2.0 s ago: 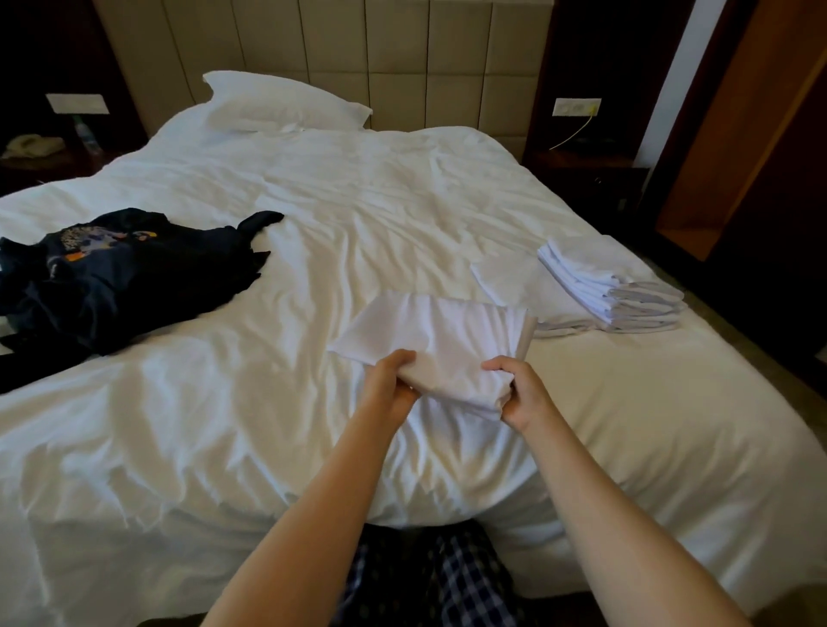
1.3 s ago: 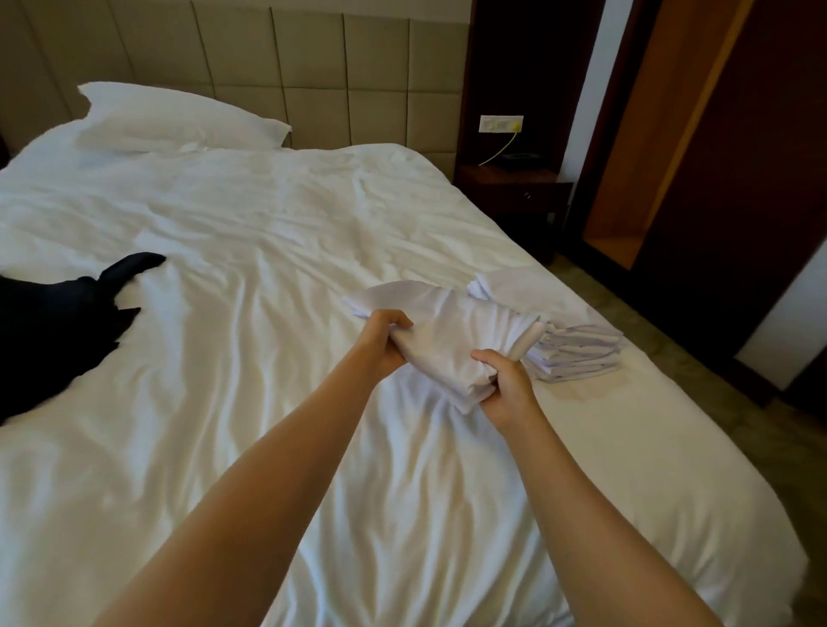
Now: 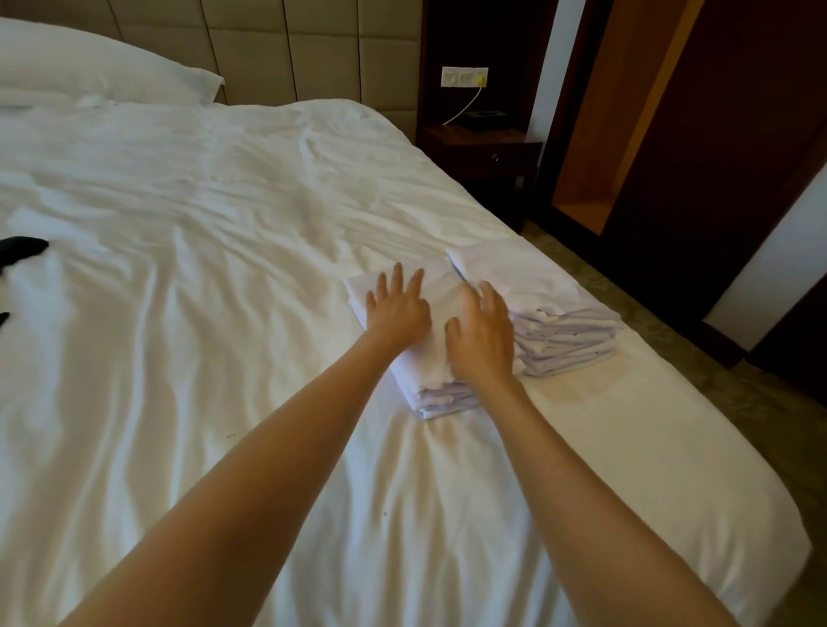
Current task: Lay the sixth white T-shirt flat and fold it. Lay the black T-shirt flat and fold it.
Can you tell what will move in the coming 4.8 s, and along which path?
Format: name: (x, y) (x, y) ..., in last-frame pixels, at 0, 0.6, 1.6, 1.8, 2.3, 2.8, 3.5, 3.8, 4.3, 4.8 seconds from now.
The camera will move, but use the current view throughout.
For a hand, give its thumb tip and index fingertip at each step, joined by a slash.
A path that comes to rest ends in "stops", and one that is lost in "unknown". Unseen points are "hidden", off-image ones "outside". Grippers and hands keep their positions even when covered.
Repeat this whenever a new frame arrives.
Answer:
black T-shirt with colorful print: outside outside outside outside outside outside outside outside (12, 529) outside
left hand: (421, 297)/(415, 263) (425, 326)/(419, 299) (132, 427)/(118, 351) outside outside outside outside outside outside outside
right hand: (457, 314)/(466, 279) (436, 329)/(440, 303) (182, 404)/(185, 345) (85, 444)/(99, 387) outside outside outside (57, 436)/(49, 445) (27, 544)/(54, 531) outside

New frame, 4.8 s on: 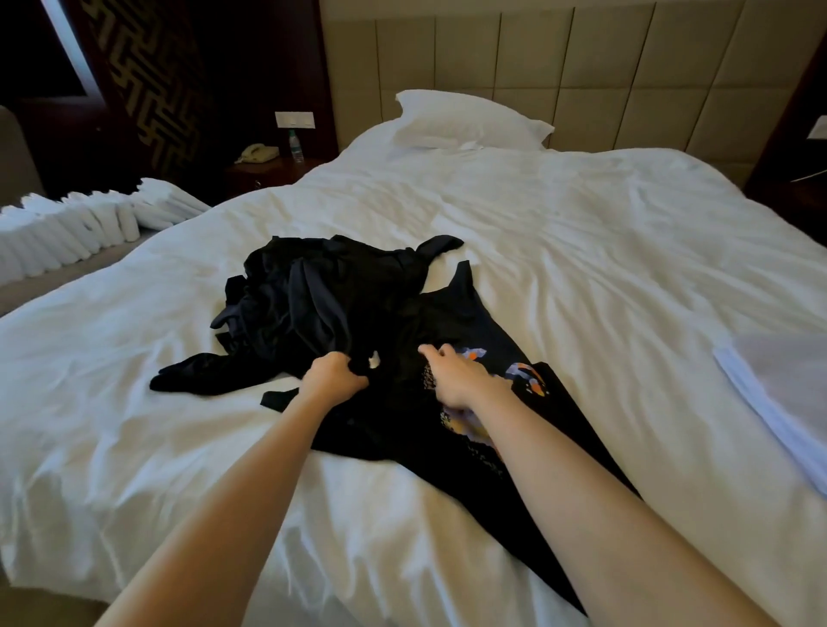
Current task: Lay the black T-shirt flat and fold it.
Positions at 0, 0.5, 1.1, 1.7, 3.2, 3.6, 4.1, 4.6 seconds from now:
black T-shirt with colorful print: (446, 420) (445, 426) (465, 377) (550, 278) (713, 283) (754, 294) (756, 316) (748, 362)
left hand: (366, 381)/(355, 381) (380, 369)/(368, 368) (378, 257)/(374, 256) outside outside outside outside outside
right hand: (446, 381)/(421, 344) (413, 339)/(403, 338) (502, 274)/(508, 262) outside outside outside outside outside

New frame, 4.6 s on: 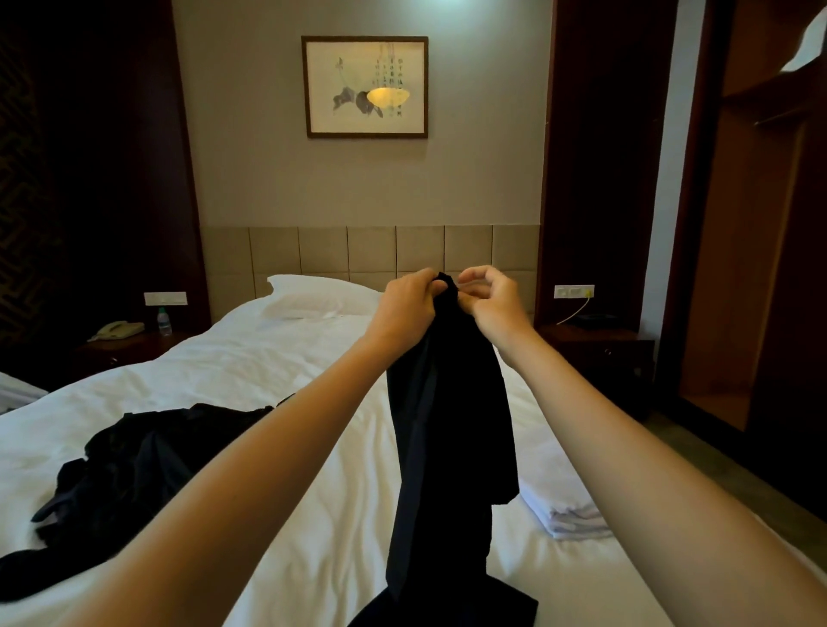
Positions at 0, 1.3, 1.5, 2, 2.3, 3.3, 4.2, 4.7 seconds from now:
black T-shirt with colorful print: (450, 446) (442, 460) (438, 454) (417, 450) (419, 422) (411, 332) (425, 460) (424, 486)
left hand: (436, 279)/(435, 290) (427, 276)/(413, 294) (414, 274)/(405, 293) (387, 257)/(381, 278) (353, 221)/(351, 245) (316, 32)/(324, 41) (367, 280)/(372, 286) (378, 354)/(382, 362)
right hand: (453, 292)/(455, 281) (456, 384)/(478, 377) (459, 391)/(478, 393) (444, 435)/(439, 430) (494, 343)/(491, 358) (574, 163)/(564, 154) (540, 331)/(542, 334) (499, 385)/(501, 388)

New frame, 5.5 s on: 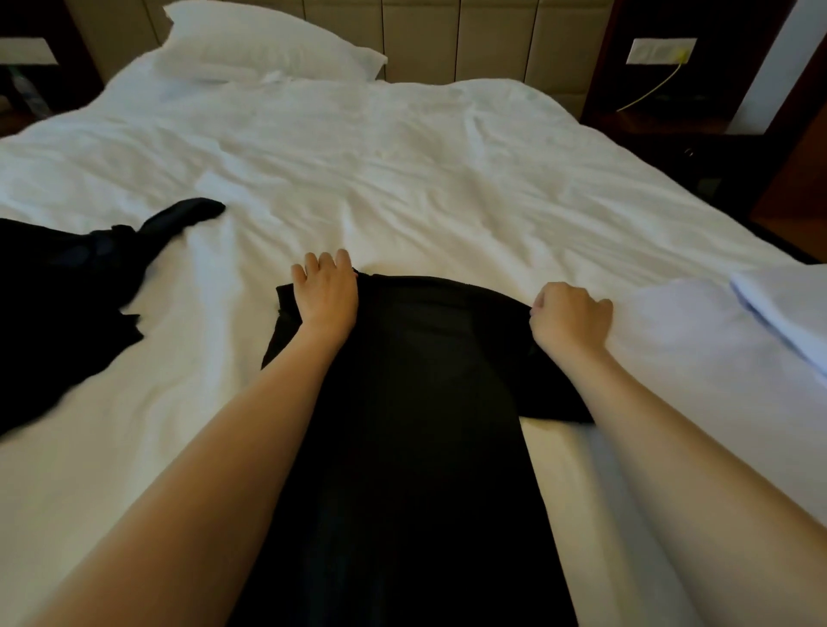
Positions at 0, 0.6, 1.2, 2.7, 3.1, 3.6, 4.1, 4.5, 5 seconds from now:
black T-shirt with colorful print: (413, 465) (421, 461) (410, 464) (408, 521) (408, 521) (414, 569) (406, 580) (404, 614) (381, 551)
left hand: (341, 273)/(334, 267) (505, 263)/(520, 275) (414, 365)/(395, 340) (374, 433)/(353, 374) (340, 552)/(320, 471) outside outside outside outside
right hand: (551, 307)/(543, 316) (545, 275)/(539, 253) (475, 341)/(446, 340) (425, 421)/(459, 366) (451, 519)/(487, 440) outside/(587, 622) outside outside outside

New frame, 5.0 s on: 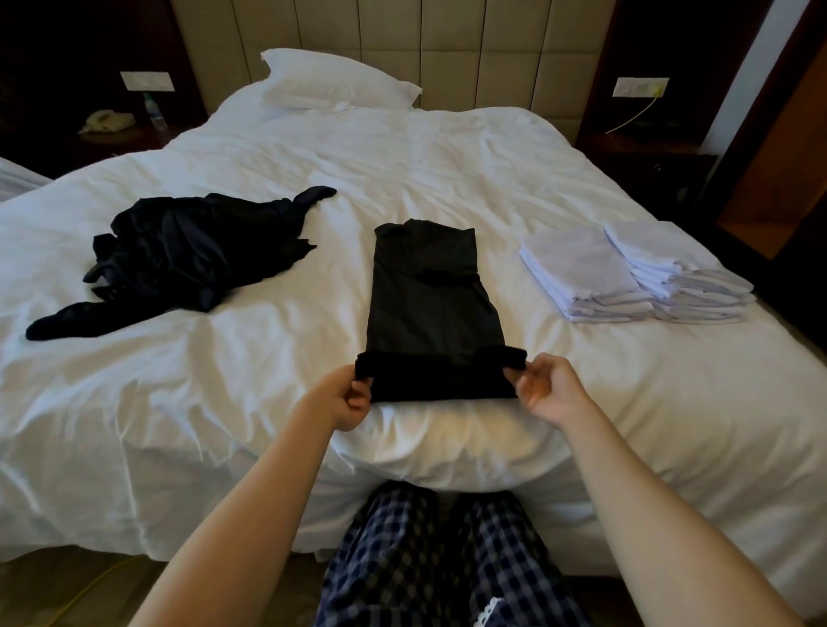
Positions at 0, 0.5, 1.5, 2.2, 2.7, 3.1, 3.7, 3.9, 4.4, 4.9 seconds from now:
black T-shirt with colorful print: (433, 323) (434, 322) (434, 324) (432, 326) (434, 325) (436, 329) (438, 358) (435, 361) (439, 339) (441, 365)
left hand: (368, 383)/(363, 377) (379, 363)/(365, 336) (361, 355)/(382, 334) (357, 329)/(379, 320) (392, 334)/(385, 323) (395, 301)/(377, 291) (396, 247)/(383, 260) (401, 237)/(390, 247) (400, 232)/(395, 222) (373, 306)/(397, 297)
right hand: (520, 375)/(516, 360) (481, 360)/(494, 364) (485, 342)/(495, 343) (484, 332)/(494, 320) (487, 327)/(496, 318) (483, 310)/(500, 301) (458, 256)/(470, 264) (455, 248)/(465, 254) (467, 241)/(469, 230) (496, 301)/(470, 296)

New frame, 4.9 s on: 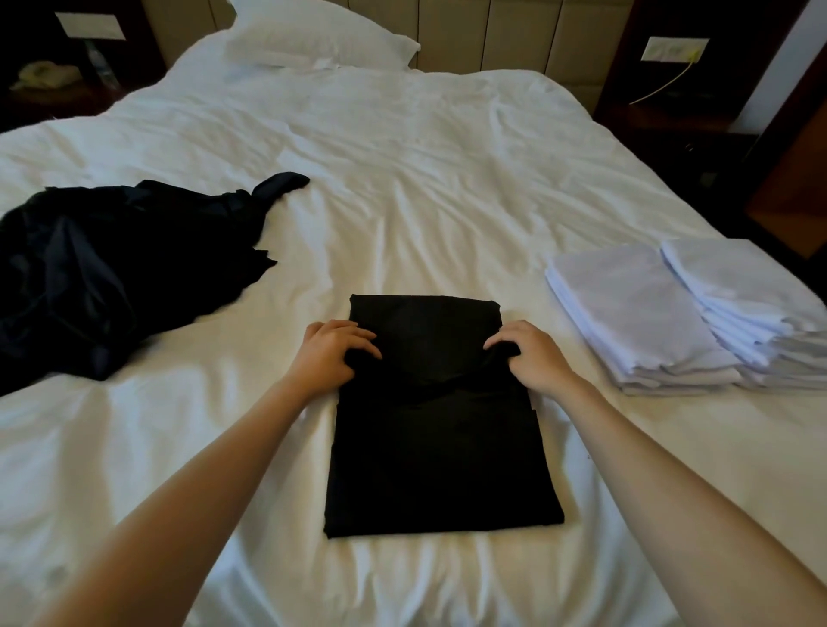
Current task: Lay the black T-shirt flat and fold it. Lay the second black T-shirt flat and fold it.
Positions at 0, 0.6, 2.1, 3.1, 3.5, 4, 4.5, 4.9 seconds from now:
black T-shirt with colorful print: (439, 414) (437, 412) (444, 489) (559, 416) (664, 309) (650, 300) (670, 306) (701, 314)
left hand: (349, 362)/(382, 347) (385, 326)/(374, 329) (322, 476)/(323, 455) (479, 392)/(467, 359) (579, 288)/(571, 253) (593, 295)/(572, 277) (605, 301)/(576, 266) (534, 275)/(525, 234)
right hand: (519, 357)/(482, 348) (470, 346)/(470, 340) (538, 443)/(537, 446) (601, 415)/(586, 377) (686, 342)/(699, 303) (657, 338)/(683, 347) (706, 343)/(766, 359) (629, 281)/(638, 255)

